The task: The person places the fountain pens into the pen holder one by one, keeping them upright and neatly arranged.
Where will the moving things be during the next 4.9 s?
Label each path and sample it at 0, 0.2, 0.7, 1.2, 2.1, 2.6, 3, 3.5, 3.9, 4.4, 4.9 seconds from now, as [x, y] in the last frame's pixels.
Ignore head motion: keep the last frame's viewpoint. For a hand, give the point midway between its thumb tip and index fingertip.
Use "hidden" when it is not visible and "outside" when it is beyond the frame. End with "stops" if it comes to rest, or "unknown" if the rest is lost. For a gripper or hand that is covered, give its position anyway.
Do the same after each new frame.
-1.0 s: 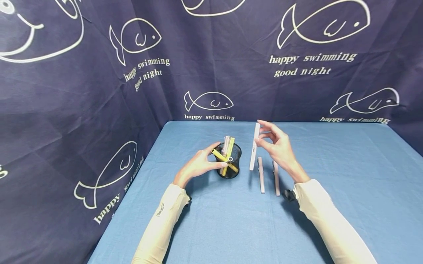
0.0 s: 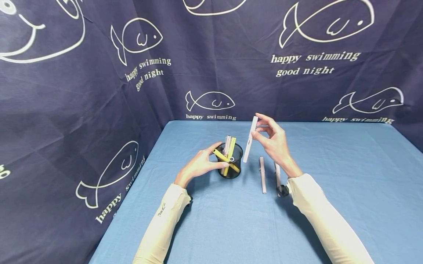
pale pink fountain pen: [250, 139] [249, 139] [247, 137] [246, 136] [243, 139] [241, 144] [235, 154] stops
right hand: [258, 124] [258, 123] [256, 122] [255, 121] [252, 124] [250, 127] [257, 127] [266, 128] [272, 130] [277, 132] [282, 135]

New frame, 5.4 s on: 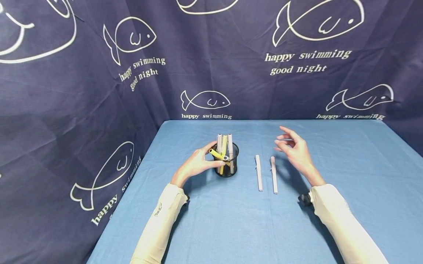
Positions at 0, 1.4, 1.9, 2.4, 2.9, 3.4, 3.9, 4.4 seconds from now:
right hand: [282, 134] [286, 142] [285, 146] [282, 150] [280, 153] [278, 156] [276, 159] [276, 160]

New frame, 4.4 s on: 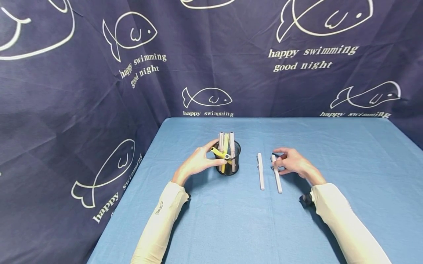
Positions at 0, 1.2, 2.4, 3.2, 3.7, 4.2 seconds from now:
pale pink fountain pen: [276, 174] [277, 175] [280, 171] [279, 163] [278, 159] [274, 157]
right hand: [278, 159] [275, 162] [281, 157] [284, 149] [283, 145] [280, 142]

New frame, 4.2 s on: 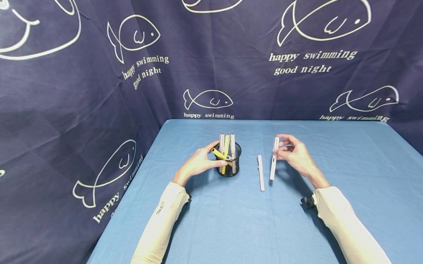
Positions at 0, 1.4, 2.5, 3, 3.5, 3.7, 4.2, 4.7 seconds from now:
pale pink fountain pen: [274, 158] [269, 151] [261, 148] [258, 146] [253, 143] [251, 143] [248, 140] [247, 139]
right hand: [280, 144] [275, 136] [267, 133] [265, 131] [259, 128] [259, 128] [257, 125] [256, 123]

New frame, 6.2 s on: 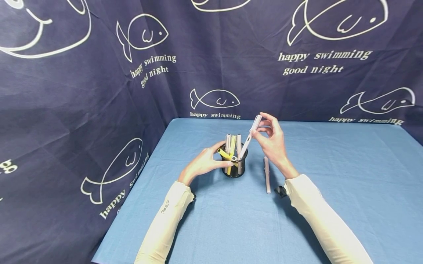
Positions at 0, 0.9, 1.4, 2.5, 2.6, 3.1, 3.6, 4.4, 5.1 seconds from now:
pale pink fountain pen: [249, 137] [247, 140] [241, 156] stops
right hand: [261, 123] [256, 126] [258, 127] [272, 131] [272, 132] [277, 135] [280, 139] [284, 143] [283, 147]

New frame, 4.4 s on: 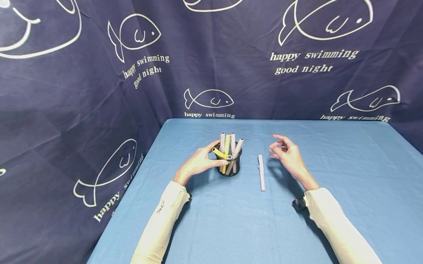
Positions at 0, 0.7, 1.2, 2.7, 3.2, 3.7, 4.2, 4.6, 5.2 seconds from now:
right hand: [277, 141] [276, 146] [276, 148] [268, 153] [266, 154] [266, 157] [264, 159] stops

